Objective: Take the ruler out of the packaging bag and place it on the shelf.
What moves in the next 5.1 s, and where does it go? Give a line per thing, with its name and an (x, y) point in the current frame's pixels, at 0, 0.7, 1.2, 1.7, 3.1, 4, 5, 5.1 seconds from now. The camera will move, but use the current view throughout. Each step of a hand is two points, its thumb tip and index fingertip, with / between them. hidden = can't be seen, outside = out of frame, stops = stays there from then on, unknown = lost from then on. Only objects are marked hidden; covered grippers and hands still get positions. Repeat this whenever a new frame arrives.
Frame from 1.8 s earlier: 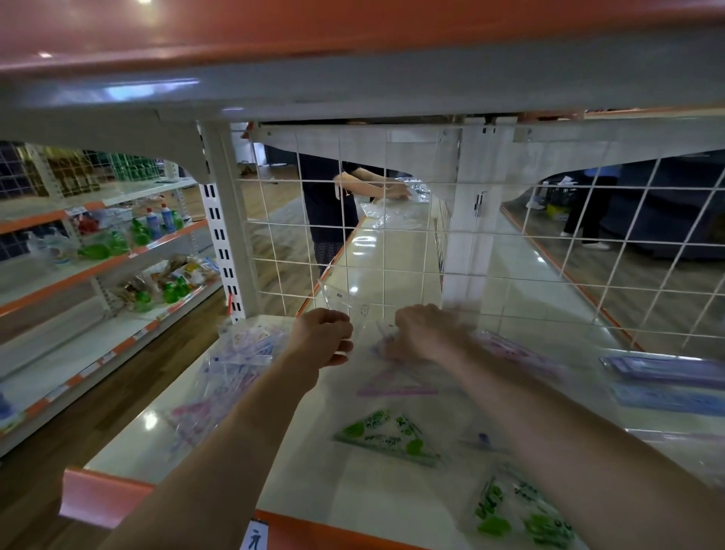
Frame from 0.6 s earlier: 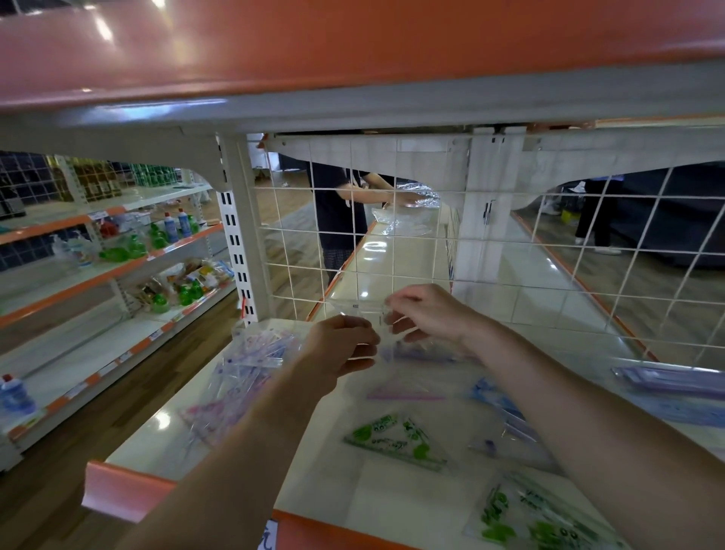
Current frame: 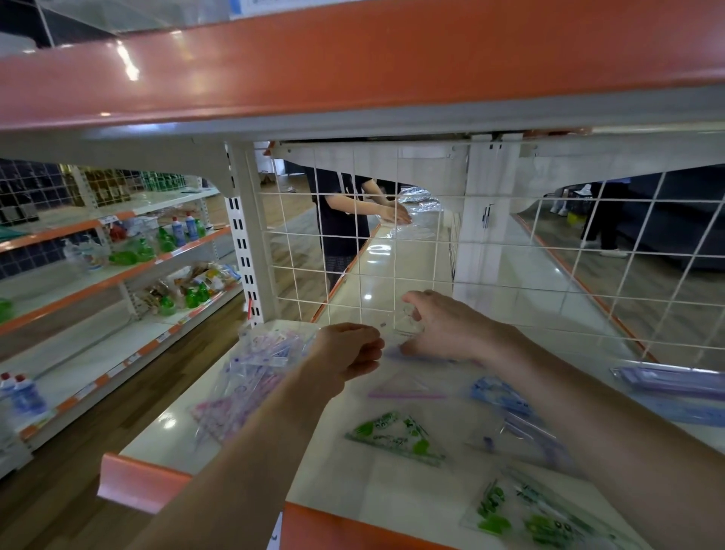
blue-patterned triangle ruler: hidden hidden hidden (313, 347) (295, 356) (316, 352) (348, 362) (345, 360)
small clear purple triangle ruler: (399, 331) (412, 343) (408, 345) hidden hidden hidden hidden hidden
small clear purple triangle ruler: hidden hidden hidden (267, 354) (257, 354) (252, 339) (259, 347) (262, 346)
left hand: (379, 335)/(380, 335) (360, 349)/(363, 340) (350, 350)/(350, 339) (249, 357)/(260, 347) (251, 367)/(255, 361) (252, 345)/(258, 352) (258, 355)/(263, 361) (261, 356)/(266, 363)
right hand: (395, 346)/(399, 300) (414, 351)/(421, 318) (416, 357)/(415, 323) (330, 345)/(323, 337) (317, 359)/(309, 361) (327, 366)/(308, 338) (364, 369)/(335, 355) (352, 363)/(328, 349)

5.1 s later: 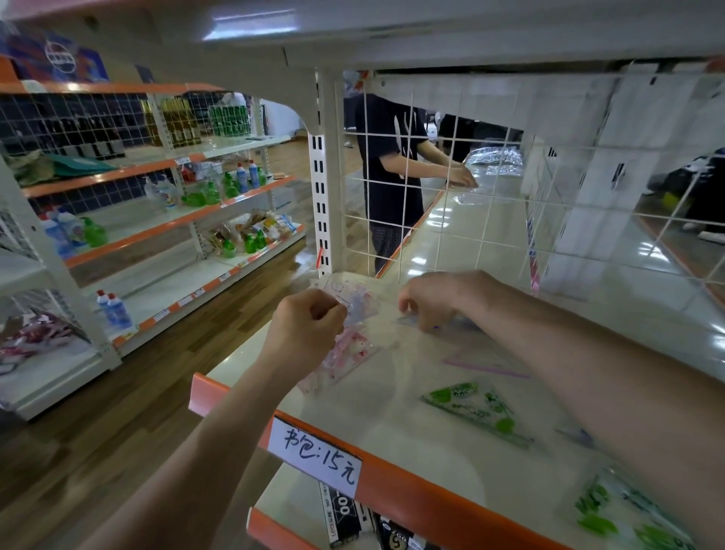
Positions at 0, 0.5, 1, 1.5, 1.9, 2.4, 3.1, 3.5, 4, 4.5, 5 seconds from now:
blue-patterned triangle ruler: (417, 321) (412, 309) (410, 288) (472, 255) (532, 307) (522, 351) (461, 446) (461, 432) (461, 450) stops
small clear purple triangle ruler: (343, 295) (344, 288) (339, 281) (414, 291) (457, 316) (498, 356) (435, 346) (436, 346) (441, 357) (484, 375) (503, 392)
left hand: (341, 305)/(347, 312) (343, 299)/(348, 305) (341, 298)/(349, 305) (395, 302)/(400, 298) (441, 338)/(454, 325) (483, 381)/(486, 366) (429, 349)/(436, 355) (422, 348)/(436, 348) (434, 358)/(439, 365) (436, 373)/(452, 385) (435, 366)/(449, 367)
right hand: (425, 325)/(399, 307) (424, 301)/(414, 303) (426, 283)/(420, 283) (486, 261)/(485, 260) (547, 314)/(562, 271) (568, 369)/(569, 331) (487, 455)/(473, 433) (490, 437)/(479, 431) (481, 454)/(478, 450) (517, 370)/(495, 360) (512, 399)/(498, 361)

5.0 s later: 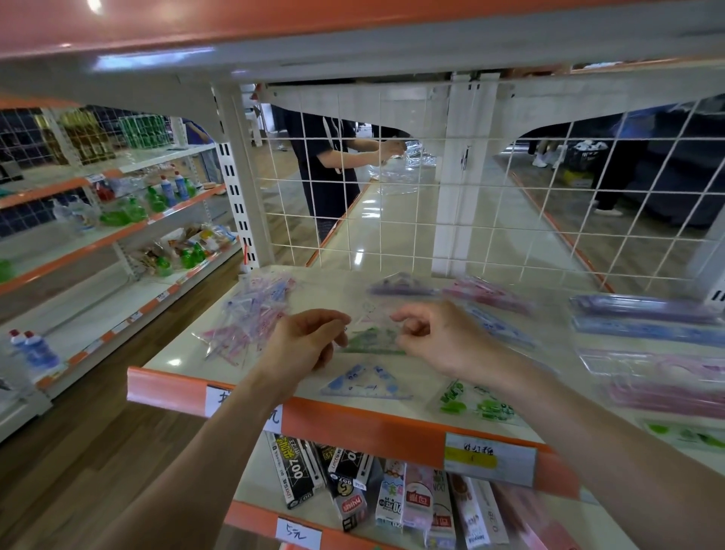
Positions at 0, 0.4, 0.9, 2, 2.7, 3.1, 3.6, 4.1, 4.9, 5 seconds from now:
small clear purple triangle ruler: (369, 321) (367, 329) (386, 291) (399, 284) stops
long clear purple triangle ruler: hidden hidden hidden hidden (247, 302) (264, 306) (237, 293) (176, 303) stops
left hand: (339, 322)/(350, 321) (340, 325)/(354, 326) (340, 323)/(348, 310) (281, 316)/(288, 306) (217, 322)/(229, 318) (227, 324)/(239, 321) (230, 303)/(241, 309) (179, 317)/(190, 322) stops
right hand: (395, 334)/(386, 310) (369, 349)/(356, 296) (395, 311)/(383, 286) (349, 278)/(340, 269) (241, 328)/(254, 289) (283, 304)/(288, 300) (250, 283)/(248, 286) (236, 300)/(251, 283) (256, 290)/(261, 289) (255, 289)/(260, 281)

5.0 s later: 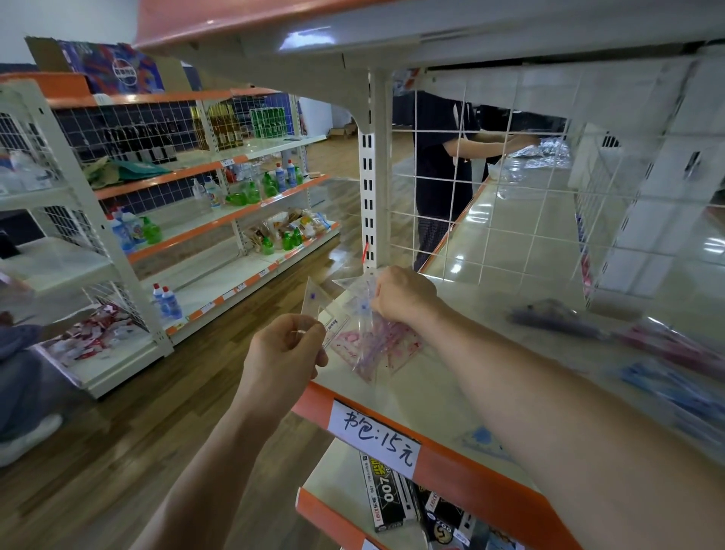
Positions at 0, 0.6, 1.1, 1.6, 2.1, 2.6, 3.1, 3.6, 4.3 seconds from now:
long clear purple triangle ruler: (316, 304) (325, 297) (502, 276) (640, 255) (671, 319) (651, 361) (664, 360) (701, 415) (720, 406)
long clear purple triangle ruler: (360, 293) (378, 276) (572, 304) outside outside (718, 420) (705, 432) outside outside
left hand: (319, 322)/(327, 327) (330, 316)/(337, 320) (492, 309)/(497, 302) (638, 309)/(646, 308) (672, 374)/(674, 368) (633, 374)/(659, 383) (634, 386)/(661, 394) (700, 417)/(686, 418) (640, 386)/(643, 393)
right hand: (378, 293)/(382, 285) (404, 289)/(407, 290) (623, 313)/(616, 311) outside outside outside outside outside outside

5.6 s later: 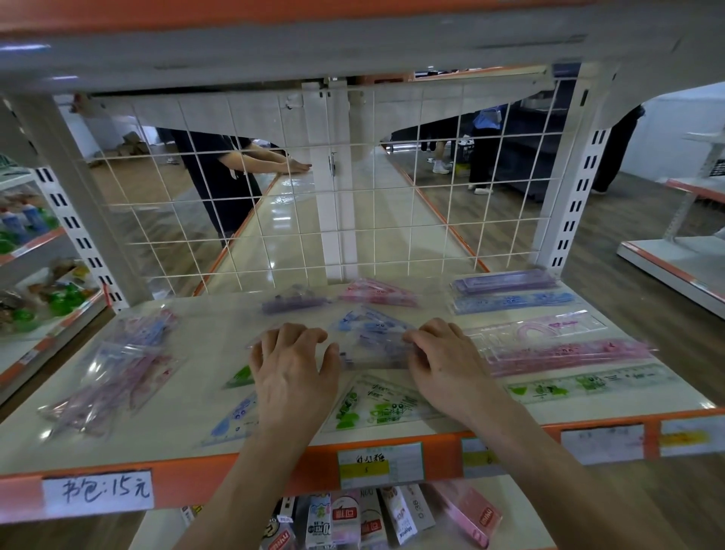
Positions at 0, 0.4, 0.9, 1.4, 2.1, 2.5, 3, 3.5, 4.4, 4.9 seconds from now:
long clear purple triangle ruler: hidden hidden hidden hidden hidden hidden (73, 386) outside outside outside
left hand: (331, 349)/(322, 345) (333, 351)/(325, 343) (237, 347)/(235, 330) (78, 392)/(82, 375) (16, 411)/(20, 397) (7, 412)/(11, 397) outside (6, 369)/(21, 371) outside/(7, 382) outside/(11, 382)
right hand: (407, 345)/(399, 328) (402, 349)/(394, 330) (271, 361)/(262, 354) (137, 370)/(146, 359) (101, 389)/(105, 334) (92, 396)/(67, 379) (74, 367)/(71, 377) (26, 356)/(25, 366) (115, 322)/(117, 318) (123, 319)/(128, 311)

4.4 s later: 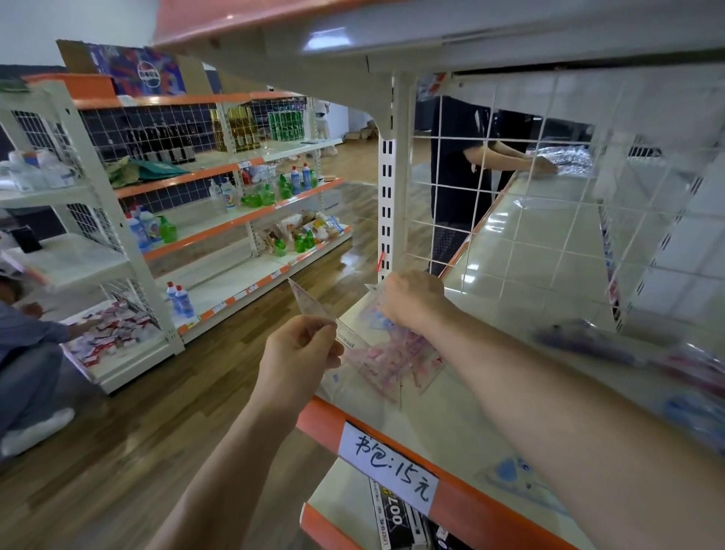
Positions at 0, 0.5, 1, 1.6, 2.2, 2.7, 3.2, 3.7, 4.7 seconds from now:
long clear purple triangle ruler: (319, 322) (321, 322) (320, 322) (415, 309) (560, 320) (652, 356) (618, 362) (676, 384) outside
long clear purple triangle ruler: (383, 306) (388, 301) (397, 309) (530, 305) (672, 350) outside outside outside outside
left hand: (329, 324)/(339, 322) (332, 324)/(342, 323) (329, 324)/(340, 324) (426, 318)/(435, 318) (594, 363)/(590, 348) (672, 398)/(676, 389) (617, 370)/(642, 383) (674, 391)/(700, 397) outside
right hand: (394, 292)/(392, 287) (402, 292)/(403, 284) (402, 306)/(403, 299) (580, 312)/(564, 316) outside outside outside outside outside

